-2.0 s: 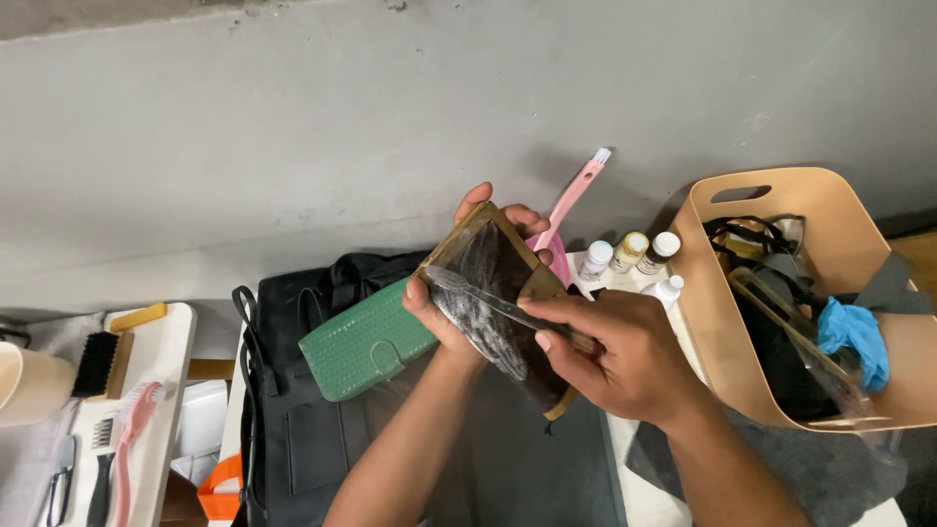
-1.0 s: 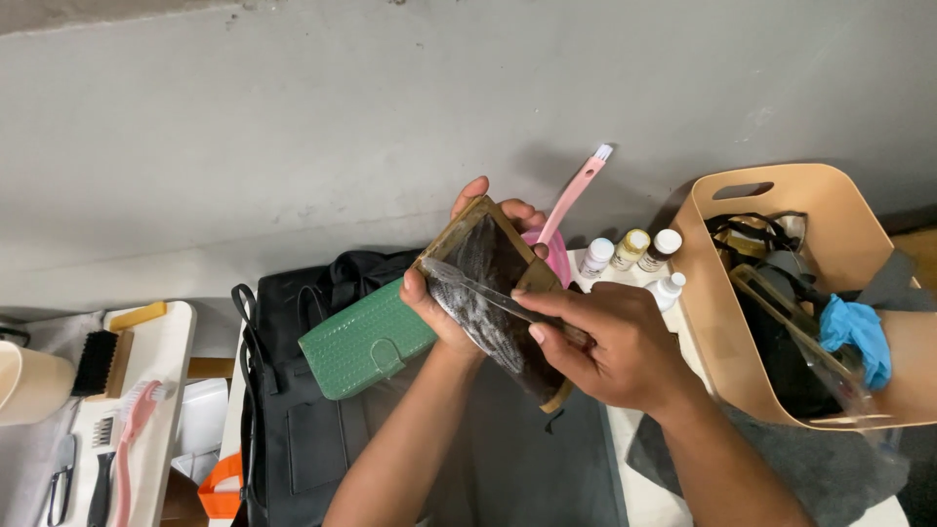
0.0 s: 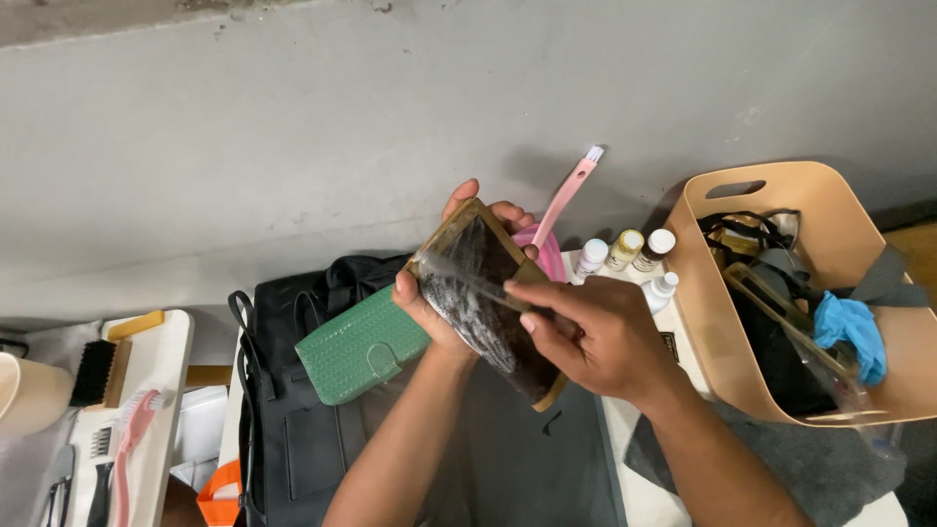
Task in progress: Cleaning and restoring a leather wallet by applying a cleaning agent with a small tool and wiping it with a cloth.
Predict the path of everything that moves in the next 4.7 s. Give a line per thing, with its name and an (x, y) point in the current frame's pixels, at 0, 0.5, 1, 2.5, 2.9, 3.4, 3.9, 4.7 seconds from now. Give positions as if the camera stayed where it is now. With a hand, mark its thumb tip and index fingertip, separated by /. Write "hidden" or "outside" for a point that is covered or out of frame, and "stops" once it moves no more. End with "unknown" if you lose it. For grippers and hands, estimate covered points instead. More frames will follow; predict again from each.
brown leather wallet with tan trim: (488, 302) (485, 301) (478, 299) (451, 286) (446, 284) (448, 285) (449, 285) (458, 290)
clear plastic toothbrush: (499, 296) (509, 279) (503, 275) (491, 304) (512, 270) (514, 273) (509, 275) (498, 300)
left hand: (401, 275)/(472, 189) (398, 273)/(472, 188) (389, 266)/(461, 187) (342, 250)/(429, 172) (337, 249)/(421, 171) (337, 249)/(422, 171) (338, 248)/(423, 168) (353, 247)/(443, 172)
right hand: (532, 316)/(512, 287) (538, 303)/(524, 275) (530, 300)/(519, 270) (522, 320)/(502, 300) (539, 289)/(528, 266) (546, 291)/(529, 272) (540, 295)/(523, 273) (528, 318)/(510, 293)

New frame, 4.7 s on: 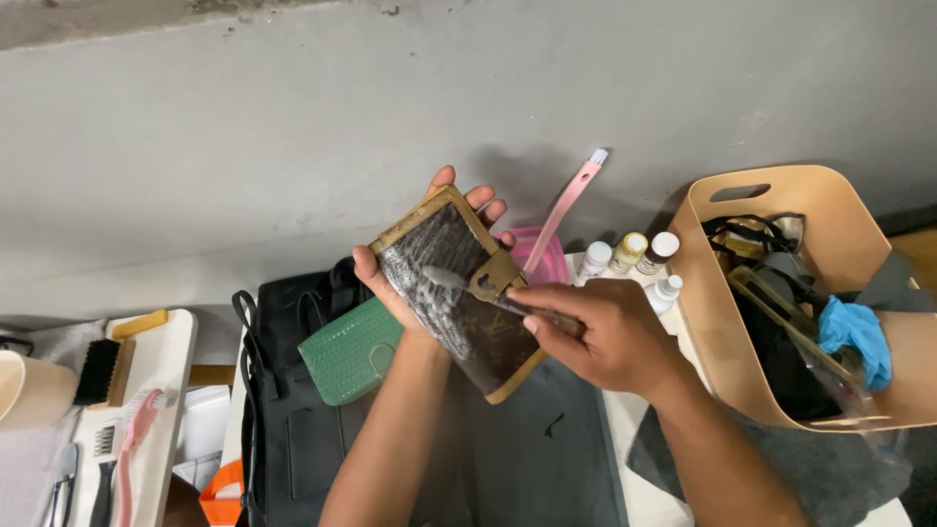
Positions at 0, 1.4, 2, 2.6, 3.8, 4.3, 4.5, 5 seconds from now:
brown leather wallet with tan trim: (463, 291) (481, 299) (481, 301) (483, 299) (440, 282) stops
clear plastic toothbrush: (502, 302) (516, 256) (503, 294) (508, 280) (515, 344) (517, 335) (512, 342) (512, 328)
left hand: (359, 248)/(449, 174) (380, 254)/(476, 179) (397, 254)/(486, 185) (390, 255)/(481, 183) (323, 252)/(407, 167) (315, 251)/(398, 167) (316, 249)/(399, 167) (328, 248)/(410, 168)
right hand: (532, 320)/(514, 295) (546, 282)/(533, 253) (527, 316)/(510, 287) (536, 303)/(522, 278) (549, 351)/(527, 334) (549, 344)/(525, 325) (546, 350)/(523, 331) (541, 337)/(522, 320)

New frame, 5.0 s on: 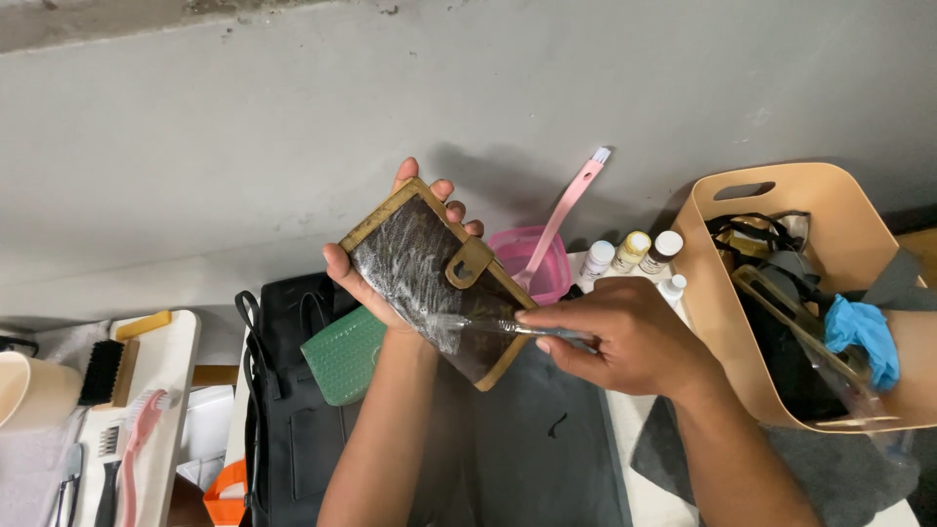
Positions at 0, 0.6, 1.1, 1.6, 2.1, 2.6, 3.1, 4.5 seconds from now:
brown leather wallet with tan trim: (441, 283) (452, 280) (461, 282) (460, 282) (451, 281) (450, 283) (444, 288) (437, 285)
clear plastic toothbrush: (514, 328) (518, 339) (515, 324) (533, 358) (534, 357) (515, 345) (520, 346) (514, 332)
left hand: (329, 248)/(410, 168) (385, 224)/(439, 172) (417, 223)/(452, 177) (403, 220)/(452, 176) (385, 215)/(443, 172) (373, 215)/(440, 173) (342, 233)/(443, 163) (325, 240)/(421, 159)
right hand: (543, 338)/(525, 320) (550, 345)/(529, 330) (547, 334)/(534, 317) (561, 361)/(542, 348) (563, 358)/(544, 348) (550, 346)/(517, 334) (552, 346)/(516, 333) (543, 338)/(511, 324)

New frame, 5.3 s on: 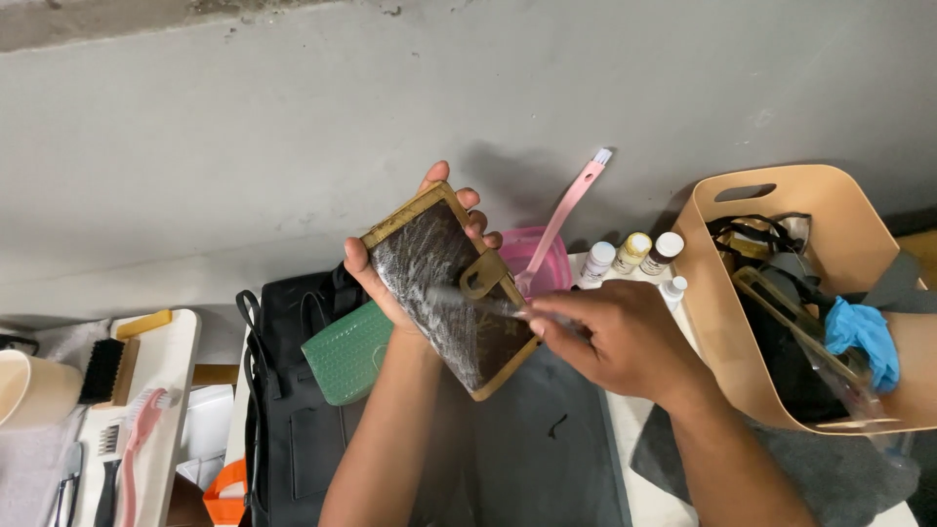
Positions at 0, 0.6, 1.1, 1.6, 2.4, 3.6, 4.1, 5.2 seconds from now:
brown leather wallet with tan trim: (454, 288) (454, 287) (457, 290) (465, 290) (480, 295) (492, 302) (477, 295) (407, 261)
clear plastic toothbrush: (509, 310) (501, 315) (499, 311) (511, 311) (514, 276) (522, 264) (531, 266) (562, 264)
left hand: (346, 243)/(445, 164) (346, 250)/(442, 168) (351, 250)/(446, 169) (362, 251)/(454, 170) (375, 264)/(461, 174) (397, 274)/(480, 182) (375, 269)/(456, 174) (280, 246)/(360, 157)
right hand: (543, 317)/(515, 301) (536, 329)/(505, 315) (529, 326)/(503, 306) (534, 322)/(512, 309) (545, 297)/(527, 290) (548, 291)/(542, 285) (563, 287)/(553, 286) (578, 275)/(572, 271)

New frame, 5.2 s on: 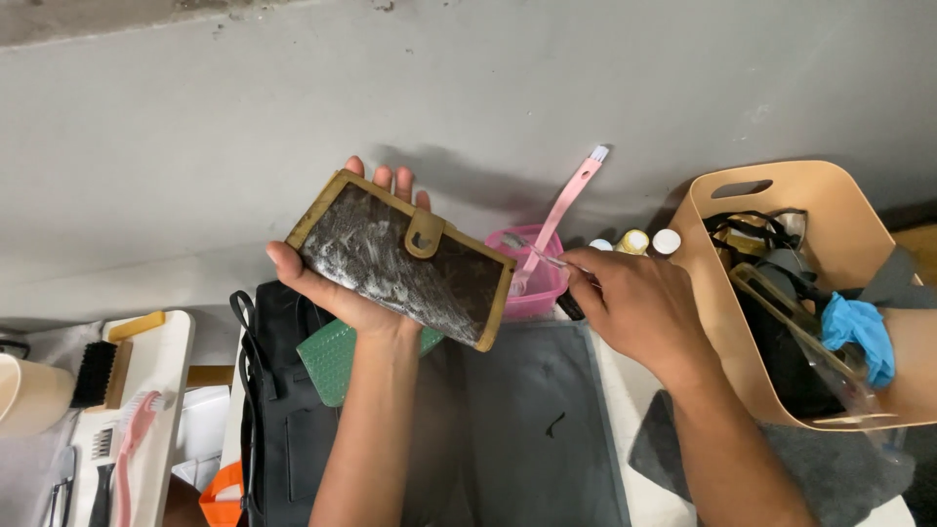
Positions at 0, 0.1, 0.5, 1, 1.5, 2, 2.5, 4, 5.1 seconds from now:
brown leather wallet with tan trim: (403, 261) (404, 260) (393, 260) (387, 260) (368, 261) (364, 263) (370, 262) (413, 267) (419, 266)
clear plastic toothbrush: (559, 262) (559, 284) (575, 256) (511, 323) (513, 319) (531, 298) (519, 333) (508, 323) (516, 294)
left hand: (273, 246)/(354, 155) (272, 257)/(355, 168) (248, 282)/(324, 163) (240, 263)/(326, 164) (245, 261)/(305, 164) (239, 270)/(295, 163) (246, 267)/(303, 162) (296, 264)/(355, 166) (308, 266)/(364, 166)
right hand: (575, 273)/(569, 269) (574, 284)/(575, 292) (594, 258)/(583, 262) (552, 331)/(528, 315) (551, 325)/(532, 314) (566, 303)/(548, 294) (555, 334)/(538, 328) (541, 330)/(524, 322) (549, 303)/(535, 292)

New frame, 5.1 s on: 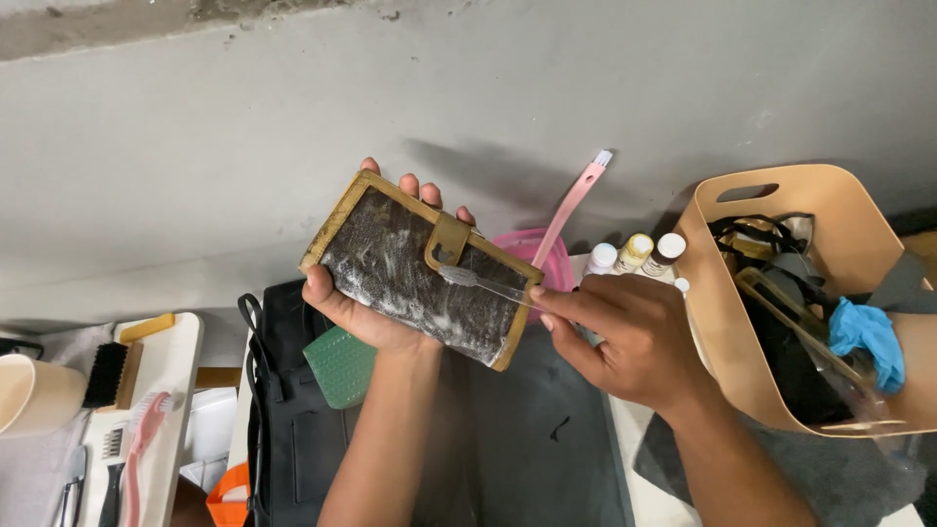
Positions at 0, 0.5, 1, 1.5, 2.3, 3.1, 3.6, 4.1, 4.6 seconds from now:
brown leather wallet with tan trim: (423, 269) (433, 275) (437, 279) (441, 278) (451, 278) (461, 283) (475, 295) (498, 302) (397, 257)
clear plastic toothbrush: (520, 297) (520, 291) (520, 301) (533, 286) (514, 299) (516, 280) (520, 276) (523, 287) (598, 280)
left hand: (314, 269)/(369, 170) (326, 270)/(386, 171) (328, 265)/(403, 166) (335, 267)/(408, 167) (380, 294)/(411, 172) (384, 302)/(415, 183) (388, 287)/(456, 183) (424, 286)/(492, 192) (318, 263)/(346, 168)
right hand: (552, 306)/(538, 295) (550, 307)/(541, 293) (552, 314)/(538, 299) (564, 295)/(554, 286) (542, 321)/(533, 304) (547, 305)/(537, 281) (552, 301)/(540, 284) (554, 307)/(543, 293) (597, 286)/(585, 271)

